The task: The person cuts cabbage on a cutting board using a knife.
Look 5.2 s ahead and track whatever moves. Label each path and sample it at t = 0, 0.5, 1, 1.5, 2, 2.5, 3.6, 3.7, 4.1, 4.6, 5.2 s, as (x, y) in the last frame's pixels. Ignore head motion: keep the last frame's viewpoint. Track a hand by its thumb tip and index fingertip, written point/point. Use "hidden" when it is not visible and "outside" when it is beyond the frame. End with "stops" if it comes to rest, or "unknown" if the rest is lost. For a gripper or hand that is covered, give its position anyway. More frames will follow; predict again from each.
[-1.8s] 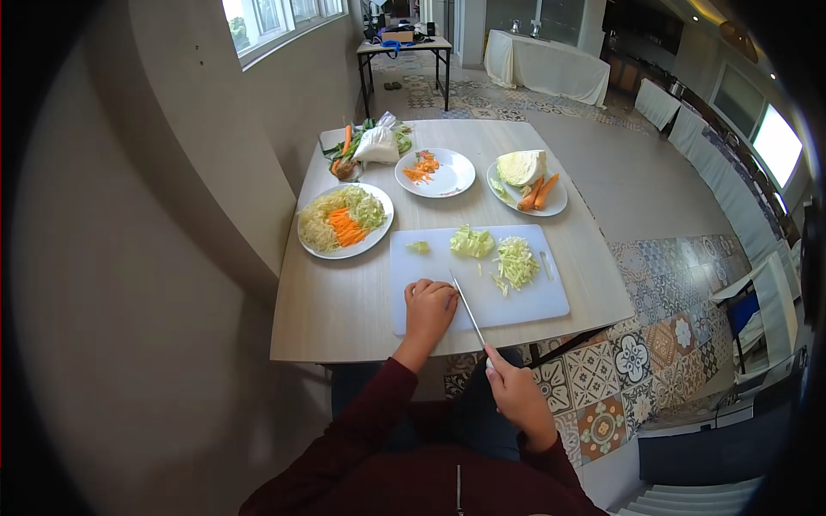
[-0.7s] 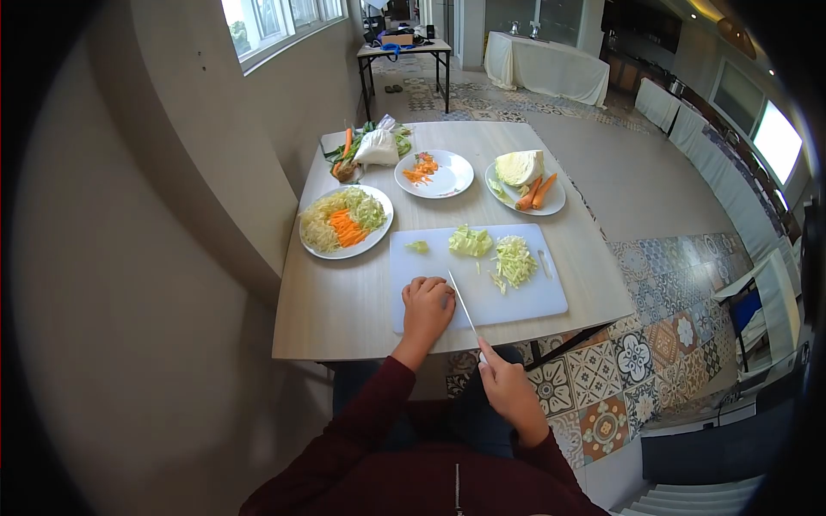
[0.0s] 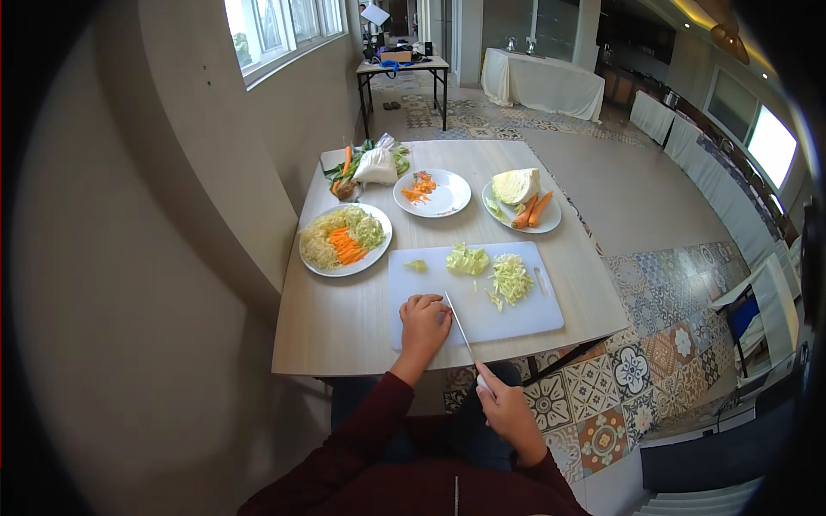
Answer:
white-handled kitchen knife: (470, 351) (474, 358) (467, 347) (473, 360) (477, 360) (486, 351) (494, 363) (495, 364) (511, 352) (523, 358) (519, 346)
thin pale cabbage strip: hidden hidden hidden hidden (448, 310) (449, 308) (456, 307) (457, 307) (477, 310) (483, 311) (492, 300)
left hand: (446, 316)/(446, 313) (447, 315)/(446, 313) (447, 315)/(445, 313) (447, 316)/(443, 313) (445, 316)/(443, 315) (448, 314)/(447, 307) (451, 316)/(457, 311) (451, 317)/(456, 311) (468, 318)/(475, 303) (465, 297)/(465, 287) (461, 306)/(463, 296)
right hand: (481, 389)/(479, 361) (484, 396)/(482, 371) (477, 385)/(478, 361) (482, 397)/(482, 372) (486, 396)/(487, 371) (495, 393)/(495, 368) (509, 404)/(505, 381) (509, 405)/(506, 382) (520, 385)/(522, 361) (540, 402)/(539, 377) (530, 377)/(527, 354)

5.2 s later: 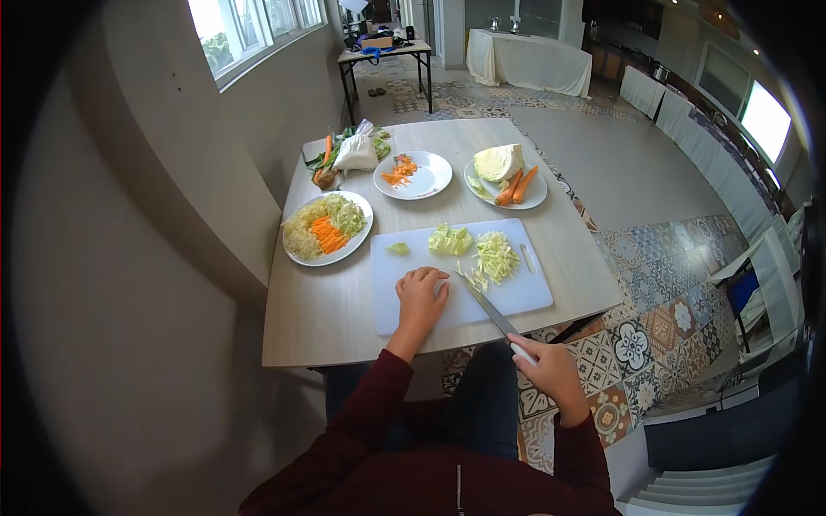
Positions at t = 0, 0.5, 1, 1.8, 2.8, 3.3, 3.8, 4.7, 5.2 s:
white-handled kitchen knife: (505, 326) (523, 312) (536, 322) (530, 330) (508, 315) (512, 320) (497, 331) (494, 322) (502, 322)
small cabbage leaf piece: (398, 249) (398, 249) (398, 249) (398, 249) (398, 249) (401, 249) (417, 268) (413, 285) (416, 286)
left hand: (444, 287)/(446, 278) (466, 271)/(465, 258) (486, 254)/(481, 252) (482, 245)/(492, 241) (439, 253)/(452, 237) (393, 253)/(398, 241) (411, 268)/(416, 268) (400, 281)/(399, 272) (423, 304)/(431, 288)
right hand: (517, 358)/(514, 335) (541, 348)/(537, 328) (550, 362)/(545, 337) (544, 368)/(539, 343) (518, 350)/(519, 326) (519, 356)/(520, 333) (508, 362)/(505, 341) (504, 359)/(502, 337) (516, 362)/(512, 339)

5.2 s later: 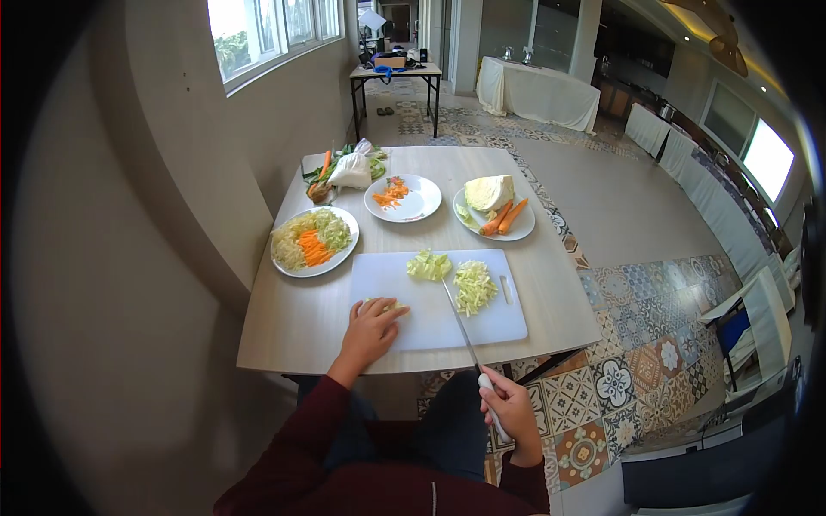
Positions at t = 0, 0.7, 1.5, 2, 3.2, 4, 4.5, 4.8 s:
white-handled kitchen knife: (471, 351) (448, 358) (389, 292) (409, 311) (412, 346) (416, 353) (414, 340) (416, 350)
right hand: (481, 392)/(480, 368) (459, 390)/(457, 364) (392, 317)/(394, 296) (411, 337)/(414, 313) (417, 378)/(417, 350) (423, 382)/(422, 358) (420, 366)/(419, 345) (423, 381)/(423, 359)

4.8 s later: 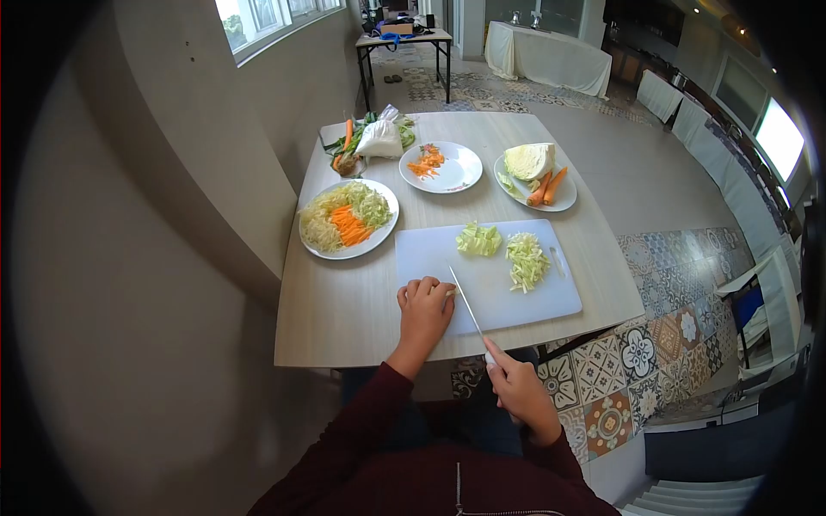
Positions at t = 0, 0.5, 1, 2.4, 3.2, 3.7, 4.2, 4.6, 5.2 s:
white-handled kitchen knife: (481, 334) (494, 354) (484, 335) (475, 340) (476, 333) (480, 334) (475, 333) (473, 330) (485, 345)
right hand: (491, 367)/(487, 343) (508, 393)/(501, 366) (495, 368)/(489, 340) (482, 371)/(479, 346) (487, 370)/(486, 340) (486, 363)/(483, 336) (485, 365)/(479, 338) (481, 358)/(476, 333) (498, 376)/(492, 349)

